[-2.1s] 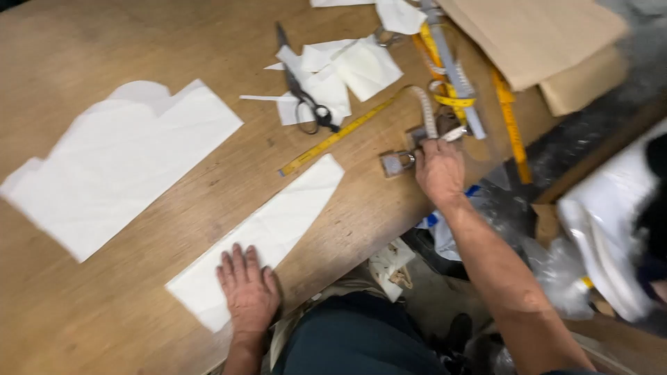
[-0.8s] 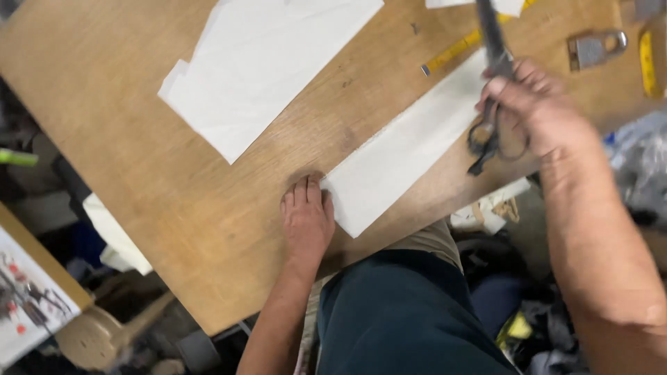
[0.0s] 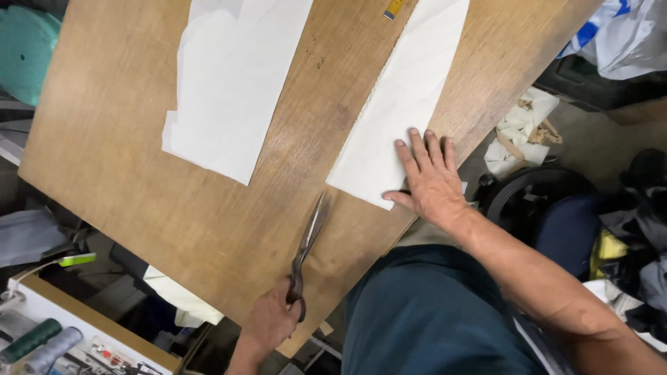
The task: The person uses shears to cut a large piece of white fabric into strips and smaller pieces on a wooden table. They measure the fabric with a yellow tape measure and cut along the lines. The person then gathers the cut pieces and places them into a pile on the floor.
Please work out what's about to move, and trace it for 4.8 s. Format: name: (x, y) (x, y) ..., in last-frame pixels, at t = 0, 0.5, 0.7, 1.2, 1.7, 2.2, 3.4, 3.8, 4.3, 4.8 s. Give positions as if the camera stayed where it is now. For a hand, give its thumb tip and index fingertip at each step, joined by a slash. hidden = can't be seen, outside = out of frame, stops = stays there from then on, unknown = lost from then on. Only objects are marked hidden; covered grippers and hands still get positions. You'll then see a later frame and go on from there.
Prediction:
black-handled metal shears: (302, 255) (319, 227) (322, 222) (328, 212) (338, 195) (347, 179) (311, 265) (353, 247) (362, 236) (371, 216)
left hand: (298, 303)/(297, 298) (309, 270)/(308, 273) (312, 264)/(318, 253) (318, 253)/(323, 255) (331, 233)/(333, 231) (335, 218)/(339, 224) (303, 315)/(292, 310) (344, 291)/(337, 291) (353, 279)/(349, 284) (368, 259)/(368, 259)
right hand: (384, 198)/(400, 141) (384, 199)/(401, 142) (383, 199)/(401, 142) (384, 199)/(403, 141) (384, 198)/(406, 139) (384, 199)/(405, 139) (384, 201)/(404, 142) (390, 203)/(404, 143) (389, 201)/(404, 141) (388, 201)/(414, 137)

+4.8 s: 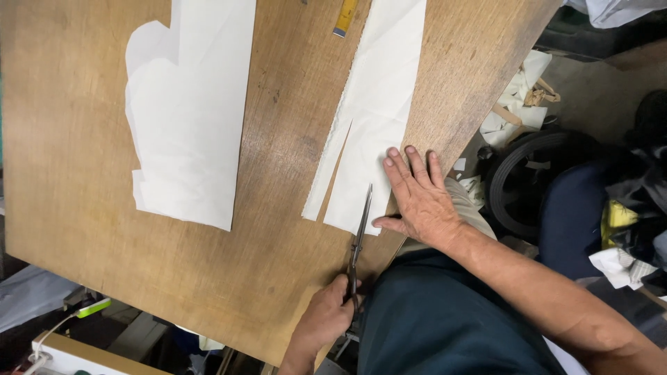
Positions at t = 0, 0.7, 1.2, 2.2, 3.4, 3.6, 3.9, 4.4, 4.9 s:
black-handled metal shears: (356, 247) (362, 223) (367, 205) (431, 153) (429, 147) (420, 159) (407, 200) (374, 167) (379, 154)
long tapered white fabric piece: (375, 112) (375, 112) (375, 112) (375, 112) (375, 112) (375, 112) (389, 65) (401, 66) (410, 52)
left hand: (358, 294)/(361, 290) (361, 269)/(369, 267) (362, 254)/(370, 253) (490, 183)/(473, 176) (487, 182)/(489, 159) (479, 189)/(489, 183) (448, 250)/(433, 255) (386, 223)/(374, 222) (384, 211)/(387, 217)
right hand: (373, 226)/(387, 160) (372, 224)/(390, 159) (395, 200)/(399, 155) (420, 99)/(397, 87) (427, 94)/(399, 90) (429, 96)/(401, 88) (429, 98)/(413, 77) (412, 103)/(405, 33) (410, 102)/(407, 30)

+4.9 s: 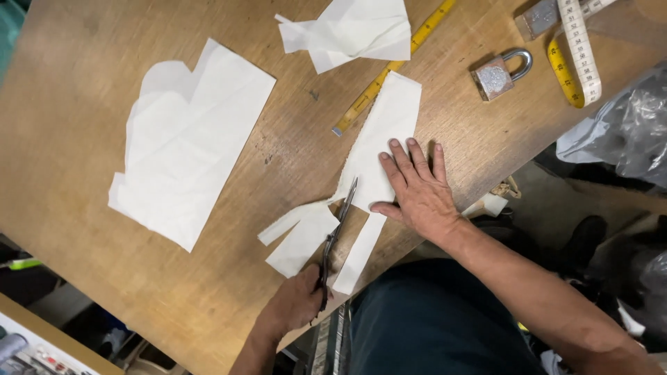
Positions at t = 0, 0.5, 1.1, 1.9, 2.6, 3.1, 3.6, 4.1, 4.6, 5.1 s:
black-handled metal shears: (332, 237) (339, 224) (350, 204) (305, 274) (351, 248) (353, 244) (365, 220) (373, 206) (374, 196) (435, 188)
left hand: (319, 289)/(321, 294) (326, 274)/(328, 279) (341, 253)/(350, 246) (295, 328)/(288, 319) (346, 293)/(335, 296) (339, 292)/(343, 298) (357, 271)/(351, 273) (364, 256)/(367, 255) (355, 249)/(365, 248) (475, 232)/(469, 232)
right hand: (369, 208)/(383, 154) (370, 209)/(386, 151) (373, 209)/(387, 151) (374, 204)/(393, 140) (384, 202)/(403, 139) (384, 200)/(404, 139) (384, 201)/(408, 134) (410, 146)/(412, 106) (422, 139)/(414, 106) (447, 144)/(416, 120)

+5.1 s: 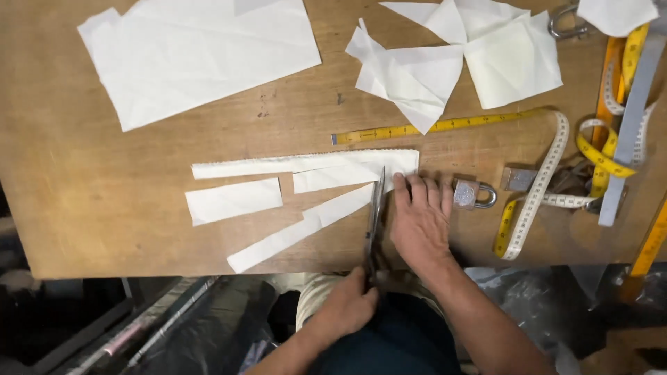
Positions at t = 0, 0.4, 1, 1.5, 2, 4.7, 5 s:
black-handled metal shears: (371, 235) (387, 229) (378, 222) (297, 297) (184, 276) (281, 237) (302, 199)
narrower white fabric rectangle: (331, 178) (331, 178) (331, 178) (322, 188) (252, 212) hidden hidden
left hand: (374, 288)/(370, 286) (401, 280)/(403, 276) (386, 279)/(392, 277) (302, 358)/(302, 348) (201, 322)/(205, 319) (258, 280)/(256, 269) (265, 236)/(260, 220)
right hand: (405, 210)/(398, 176) (407, 212)/(401, 180) (412, 212)/(404, 176) (351, 197)/(351, 177) (258, 221)/(261, 217) outside (336, 305)/(351, 291)

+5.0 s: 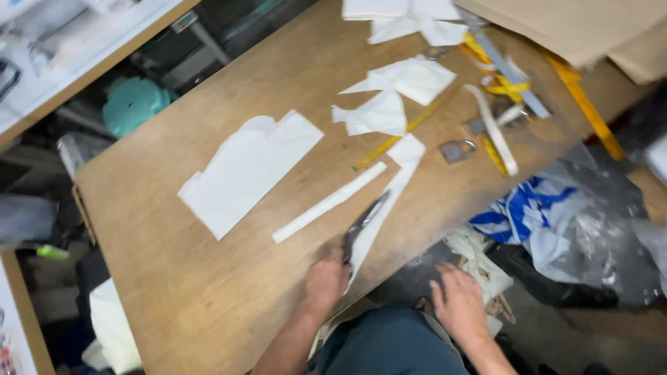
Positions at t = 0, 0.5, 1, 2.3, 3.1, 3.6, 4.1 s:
black-handled metal shears: (360, 226) (365, 212) (371, 191) (451, 179) (416, 162) stops
yellow and white tape measure: (464, 87) (464, 87) (464, 87) (464, 87) (464, 87) (435, 102) (457, 122)
long tapered white fabric piece: (391, 195) (391, 195) (391, 195) (405, 121) (394, 108) stops
crumpled white fabric scrap: (373, 115) (373, 115) (373, 115) (354, 121) (351, 65) stops
left hand: (348, 267)/(338, 258) (273, 212)/(277, 200) (245, 239)/(229, 219) (395, 105)/(386, 99) (388, 106)/(390, 95) (392, 158)/(389, 136) (409, 131)/(413, 135)
right hand: (433, 283)/(437, 267) (352, 255)/(363, 223) (375, 232)/(374, 202) (455, 200)/(460, 178) (447, 156)/(456, 158) (449, 93)/(449, 94) (472, 103)/(472, 114)

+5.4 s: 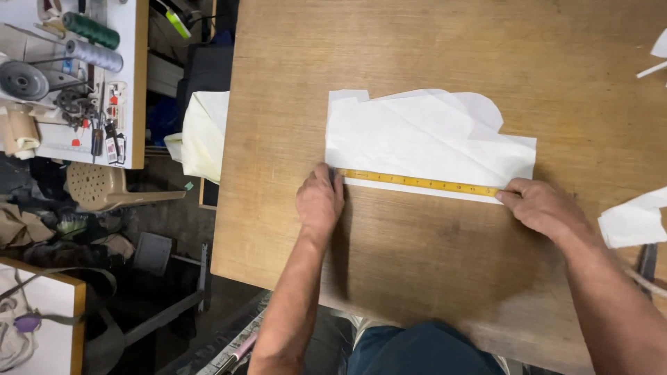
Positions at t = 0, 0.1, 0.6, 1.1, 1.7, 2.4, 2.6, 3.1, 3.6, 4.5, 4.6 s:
black-handled metal shears: (646, 273) (646, 273) (646, 273) (646, 273) (621, 300) (476, 293) (447, 296) (422, 255) (476, 241) (487, 203) (489, 195)
yellow and white tape measure: (459, 187) (454, 188) (526, 202) (540, 199) (546, 198) (552, 201) (555, 203) (557, 197) outside outside outside
left hand: (339, 175)/(326, 174) (348, 189)/(344, 178) (368, 197)/(361, 175) (388, 208)/(381, 182) (614, 357)/(636, 350) (447, 324)/(449, 314) (438, 340)/(427, 326) (412, 297)/(404, 291) (490, 287)/(488, 278) (492, 243)/(494, 245) (492, 237)/(500, 240)
right hand: (500, 194)/(502, 203) (497, 194)/(501, 206) (569, 208)/(566, 207) (574, 202)/(576, 206) (575, 200)/(584, 211) (577, 202)/(585, 214) (580, 202)/(590, 217) (581, 199)/(590, 211) outside (505, 207)/(507, 186) (504, 207)/(507, 185)

